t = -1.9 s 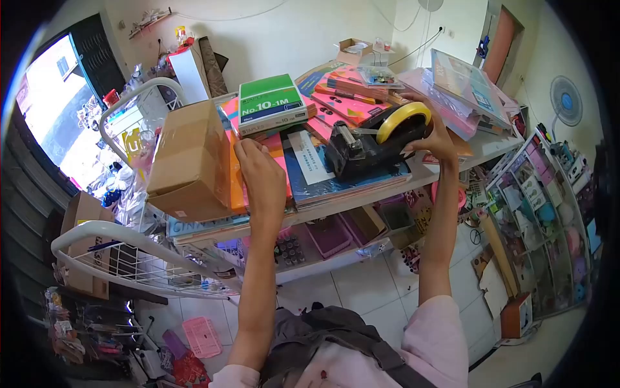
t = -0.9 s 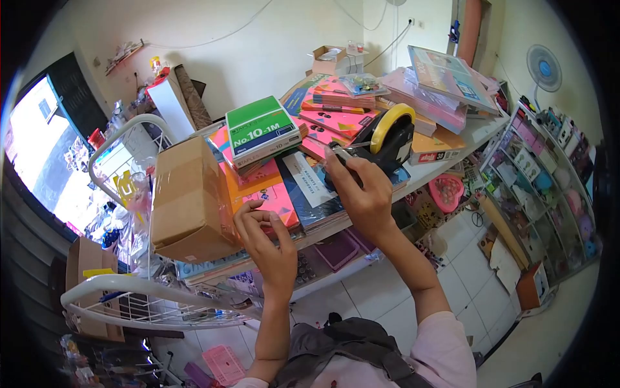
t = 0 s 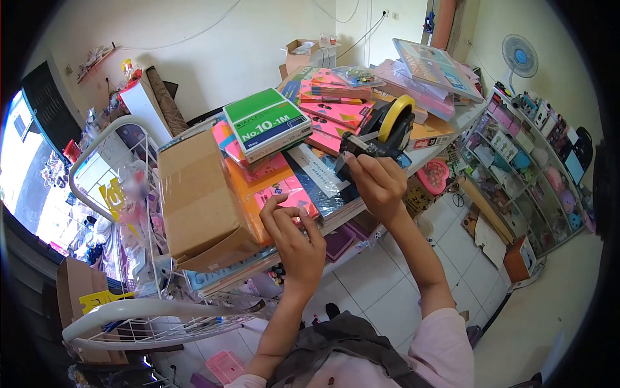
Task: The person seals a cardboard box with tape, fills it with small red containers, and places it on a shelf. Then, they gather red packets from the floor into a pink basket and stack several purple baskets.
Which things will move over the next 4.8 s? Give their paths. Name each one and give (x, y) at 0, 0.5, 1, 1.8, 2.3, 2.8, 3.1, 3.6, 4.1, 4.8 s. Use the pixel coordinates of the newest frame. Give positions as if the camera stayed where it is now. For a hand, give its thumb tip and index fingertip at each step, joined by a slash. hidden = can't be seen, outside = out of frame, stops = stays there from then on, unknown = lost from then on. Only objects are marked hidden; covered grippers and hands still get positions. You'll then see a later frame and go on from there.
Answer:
strip of clear tape: hidden hidden (348, 165) (302, 304) (272, 349) (221, 352) (227, 360) (227, 357) (210, 305) (205, 251)
left hand: (301, 210)/(296, 211) (300, 211)/(296, 211) (300, 215)/(295, 216) (262, 310)/(254, 313) (259, 368)/(230, 358) (208, 377)/(191, 373) (224, 384)/(213, 381) outside/(203, 385) (162, 318)/(158, 315) (182, 266)/(165, 271)
right hand: (358, 167)/(350, 157) (357, 163)/(353, 158) (348, 172)/(349, 167) (333, 296)/(348, 298) (284, 345)/(305, 328) (271, 339)/(231, 325) (242, 338)/(194, 342) (246, 331)/(234, 334) (281, 290)/(288, 281) (237, 240)/(260, 223)

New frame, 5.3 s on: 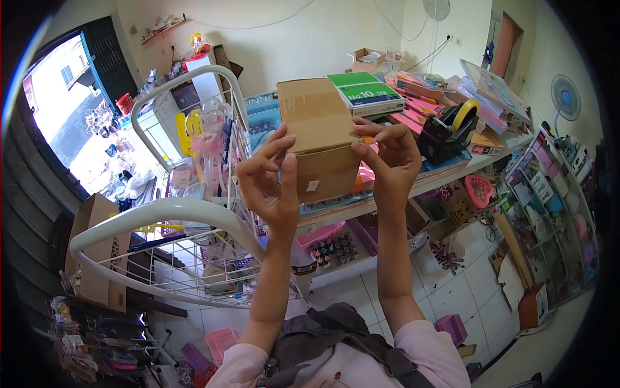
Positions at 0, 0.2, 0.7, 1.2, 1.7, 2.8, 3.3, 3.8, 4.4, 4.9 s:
small brown cardboard box: (319, 139) (320, 139) (319, 138) (318, 138) (320, 136) (319, 128) (315, 125) stops
strip of clear tape: (324, 150) (322, 150) (320, 146) (321, 145) (326, 143) (328, 133) (328, 129) (318, 130) (311, 131) (307, 128)
left hand: (293, 157)/(273, 164) (286, 156)/(272, 162) (284, 153)/(272, 157) (279, 151)/(270, 156) (280, 151)/(271, 156) (288, 145)/(288, 147) (285, 135)/(292, 138) (304, 143)/(279, 142) (304, 139)/(266, 135) (302, 137)/(267, 131)
right hand: (355, 147)/(378, 138) (356, 145)/(378, 136) (355, 144)/(376, 135) (355, 137)/(374, 134) (369, 121)/(373, 132) (370, 118)/(363, 124) (366, 116)/(361, 116) (356, 136)/(361, 111) (325, 137)/(329, 99) (327, 141)/(322, 126)

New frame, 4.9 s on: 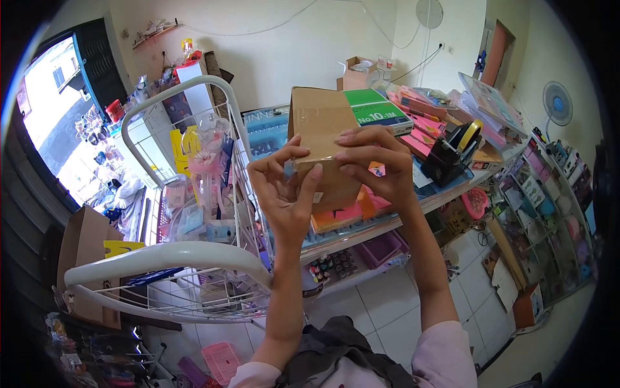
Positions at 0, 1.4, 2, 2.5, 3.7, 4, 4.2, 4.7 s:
small brown cardboard box: (325, 147) (319, 149) (318, 153) (326, 160) (338, 161) (337, 184) (335, 200) (395, 241)
strip of clear tape: (325, 159) (310, 165) (308, 169) (315, 169) hidden hidden hidden hidden
left hand: (321, 169)/(283, 162) (287, 162)/(296, 170) (285, 184)/(277, 171) (294, 163)/(283, 150) (406, 235)/(421, 221) (420, 262)/(443, 238) (421, 277)/(455, 245) (420, 324)/(453, 295)
right hand: (345, 171)/(342, 157) (326, 173)/(310, 158) (327, 175)/(309, 160) (331, 175)/(315, 162) (409, 181)/(401, 167) (418, 230)/(402, 211) (425, 249)/(407, 223) (430, 291)/(419, 246)

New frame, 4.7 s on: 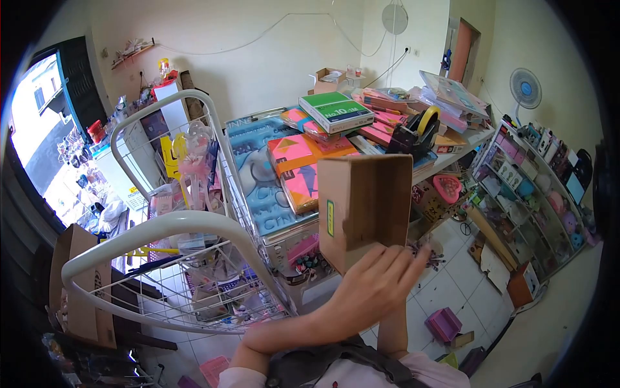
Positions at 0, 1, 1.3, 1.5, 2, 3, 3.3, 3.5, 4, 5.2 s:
small brown cardboard box: (364, 209) (346, 235) (348, 242) (346, 244) (342, 234) (325, 158) (316, 136) (324, 131) (332, 141) (327, 141)
left hand: (401, 277)/(424, 240) (325, 247)/(295, 207) (296, 230)/(301, 215) (292, 231)/(304, 219) (292, 237)/(286, 215) (351, 216)/(340, 216) (350, 160)/(342, 168) (362, 149)/(355, 155) (378, 160)/(371, 162) (377, 164)/(370, 165)
right hand: (407, 253)/(391, 218) (412, 242)/(380, 229) (423, 246)/(398, 217) (404, 247)/(391, 219) (411, 243)/(405, 221) (378, 195)/(380, 174) (434, 149)/(434, 144) (429, 149)/(428, 146) (414, 125)/(417, 141) (403, 158)/(407, 164)

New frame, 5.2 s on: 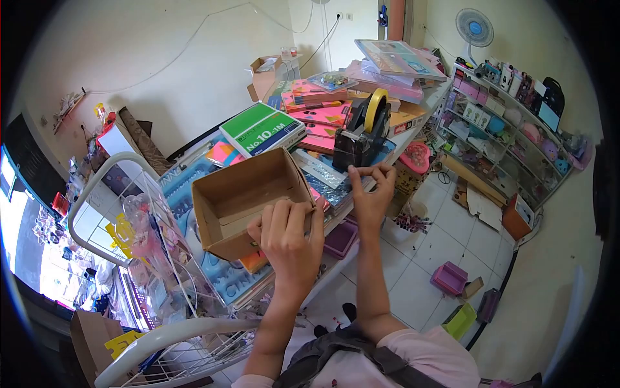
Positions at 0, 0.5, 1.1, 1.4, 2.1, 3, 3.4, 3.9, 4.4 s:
small brown cardboard box: (250, 202) (253, 199) (256, 197) (254, 196) (258, 201) (266, 185) (252, 188) (237, 202) (240, 195)
strip of clear tape: (355, 155) (361, 210) (328, 212) (327, 207) (331, 200) (374, 200) (297, 201) (252, 233) (236, 232)
left hand: (318, 207)/(309, 213) (318, 212)/(307, 214) (304, 212)/(315, 169) (308, 210)/(322, 184) (308, 210)/(321, 182) (302, 213)/(312, 184) (276, 205)/(250, 185) (252, 210)/(212, 193) (248, 254)/(200, 234)
right hand: (353, 170)/(359, 174) (364, 216)/(370, 207) (331, 216)/(335, 214) (332, 210)/(334, 210) (330, 192)/(337, 200) (380, 202)/(377, 191) (324, 198)/(317, 183) (271, 223)/(269, 201) (265, 225)/(270, 200)

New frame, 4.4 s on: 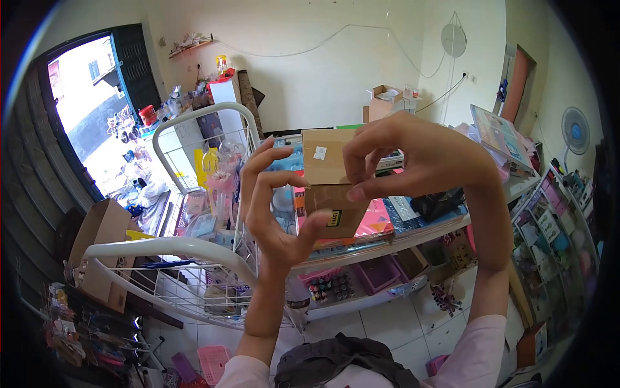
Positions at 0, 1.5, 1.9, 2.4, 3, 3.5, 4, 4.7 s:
strip of clear tape: (331, 191) (392, 207) (388, 212) (363, 205) (343, 179) (339, 178) (338, 186) (330, 193)
left hand: (334, 207)/(302, 181) (366, 188)/(356, 186) (366, 190)/(359, 190) (339, 185)/(325, 185) (312, 175)/(297, 182) (309, 172)/(296, 182) (307, 179)/(291, 189) (293, 181)/(281, 189)
right hand: (356, 194)/(365, 185) (369, 251)/(403, 230) (348, 245)/(419, 234) (377, 219)/(392, 221) (377, 172)/(405, 158) (371, 172)/(408, 159) (371, 179)/(403, 163) (371, 192)/(386, 146)

